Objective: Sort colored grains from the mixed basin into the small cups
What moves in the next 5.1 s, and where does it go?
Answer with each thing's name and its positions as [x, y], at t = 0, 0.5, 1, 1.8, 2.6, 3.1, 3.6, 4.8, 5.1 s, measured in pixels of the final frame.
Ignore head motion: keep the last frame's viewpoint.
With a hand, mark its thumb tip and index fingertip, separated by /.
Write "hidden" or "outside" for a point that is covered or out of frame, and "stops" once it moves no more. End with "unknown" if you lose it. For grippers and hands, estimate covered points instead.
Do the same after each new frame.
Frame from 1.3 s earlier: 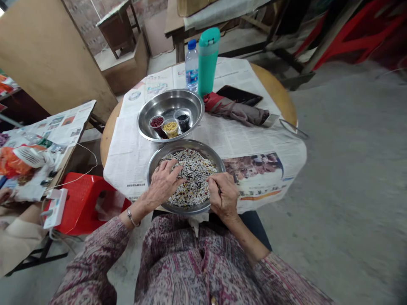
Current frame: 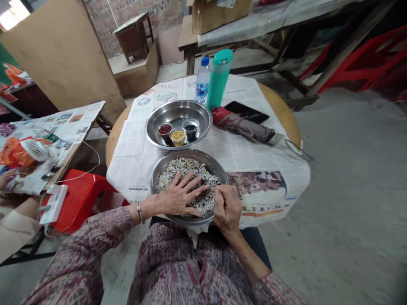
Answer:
mixed grains and beans: [188, 180] [192, 185] [187, 181] [188, 182] [187, 185] [187, 180] [190, 187] [180, 188] [183, 182]
left hand: [201, 217]/[207, 187] [192, 191]/[187, 169] [193, 187]/[199, 182] [189, 207]/[193, 210] [193, 186]/[200, 187] [198, 196]/[213, 192] [188, 169]/[186, 167] [159, 170]/[164, 164] [160, 170]/[165, 165]
right hand: [217, 192]/[211, 195] [217, 192]/[212, 195] [217, 192]/[211, 195] [217, 192]/[212, 195] [217, 192]/[212, 196] [217, 192]/[212, 196] [216, 192]/[211, 195] [194, 207]/[187, 192] [185, 217]/[169, 207]

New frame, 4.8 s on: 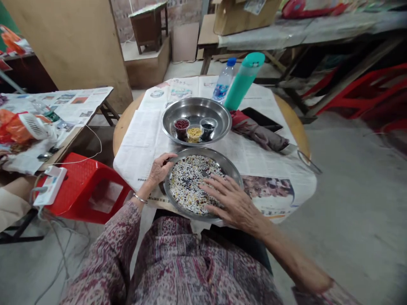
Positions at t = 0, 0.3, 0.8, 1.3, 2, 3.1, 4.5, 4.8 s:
mixed grains and beans: [194, 183] [197, 178] [194, 192] [195, 189] [192, 185] [194, 184] [200, 177] [196, 186]
right hand: [207, 203]/[201, 188] [195, 213]/[180, 201] [188, 186]/[179, 174] [187, 199]/[177, 179] [197, 190]/[194, 170] [205, 187]/[198, 183] [182, 197]/[183, 198] [208, 181]/[205, 180]

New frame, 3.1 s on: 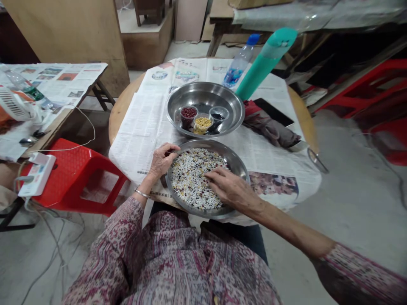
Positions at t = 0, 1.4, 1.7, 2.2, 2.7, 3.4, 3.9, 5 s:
mixed grains and beans: [197, 178] [204, 171] [199, 180] [199, 180] [205, 173] [197, 179] stops
right hand: [210, 182]/[201, 177] [184, 192]/[186, 192] [214, 175]/[209, 174] [207, 173]/[201, 172] [185, 189]/[181, 190] [201, 175]/[197, 172] [204, 199]/[202, 205] [215, 165]/[207, 164]

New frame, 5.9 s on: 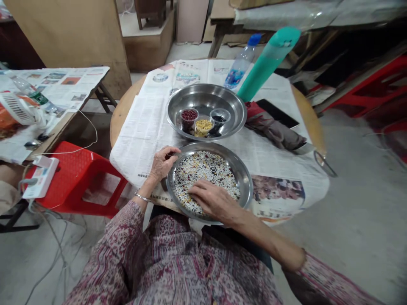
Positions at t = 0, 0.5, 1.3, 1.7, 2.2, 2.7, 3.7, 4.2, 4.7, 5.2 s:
mixed grains and beans: [205, 175] [195, 185] [196, 183] [196, 183] [196, 183] [196, 183] [200, 182] [200, 182] [209, 176] [200, 183]
pinch of red beans: [190, 193] [202, 172] [185, 117] [185, 115] [187, 114] hidden hidden hidden hidden hidden
right hand: [194, 193]/[189, 195] [204, 169]/[200, 172] [187, 116]/[184, 117] [187, 114]/[185, 118] [189, 114]/[186, 117] [201, 186]/[197, 188] [210, 186]/[206, 187] [212, 173]/[207, 170] [181, 194]/[177, 193] [209, 159]/[204, 157]

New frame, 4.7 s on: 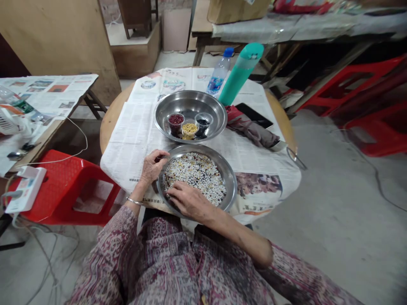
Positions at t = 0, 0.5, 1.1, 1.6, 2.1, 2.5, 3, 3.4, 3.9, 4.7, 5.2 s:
mixed grains and beans: [196, 176] [189, 183] [187, 182] [189, 179] [185, 182] [193, 177] [186, 184] [188, 180] [185, 186] [185, 186] [188, 181]
right hand: [172, 196]/[169, 196] [196, 161]/[192, 158] [201, 191]/[198, 190] [184, 184]/[179, 184] [193, 186]/[186, 186] [175, 188]/[169, 184] [190, 181]/[183, 179] [181, 203]/[174, 180] [183, 183]/[178, 164] [190, 180]/[191, 166] [188, 185]/[176, 182]

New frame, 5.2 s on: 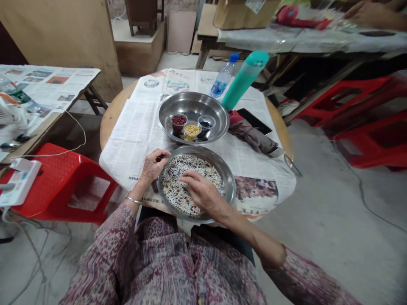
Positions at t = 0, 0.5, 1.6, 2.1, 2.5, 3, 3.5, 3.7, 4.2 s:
mixed grains and beans: [189, 181] [191, 182] [187, 188] [195, 179] [185, 184] [191, 181] [187, 176] [183, 175] [196, 175]
left hand: [165, 160]/[170, 156] [166, 160]/[171, 157] [166, 160]/[171, 157] [165, 160]/[170, 157] [165, 159]/[169, 156] [189, 189]/[189, 163] [202, 193]/[212, 175] [205, 195]/[216, 180] [201, 186]/[202, 177]
right hand: [188, 186]/[176, 182] [195, 206]/[192, 209] [181, 169]/[179, 157] [170, 199]/[163, 178] [185, 184]/[188, 165] [199, 187]/[200, 169] [198, 187]/[202, 166] [199, 186]/[200, 167] [206, 186]/[205, 175]

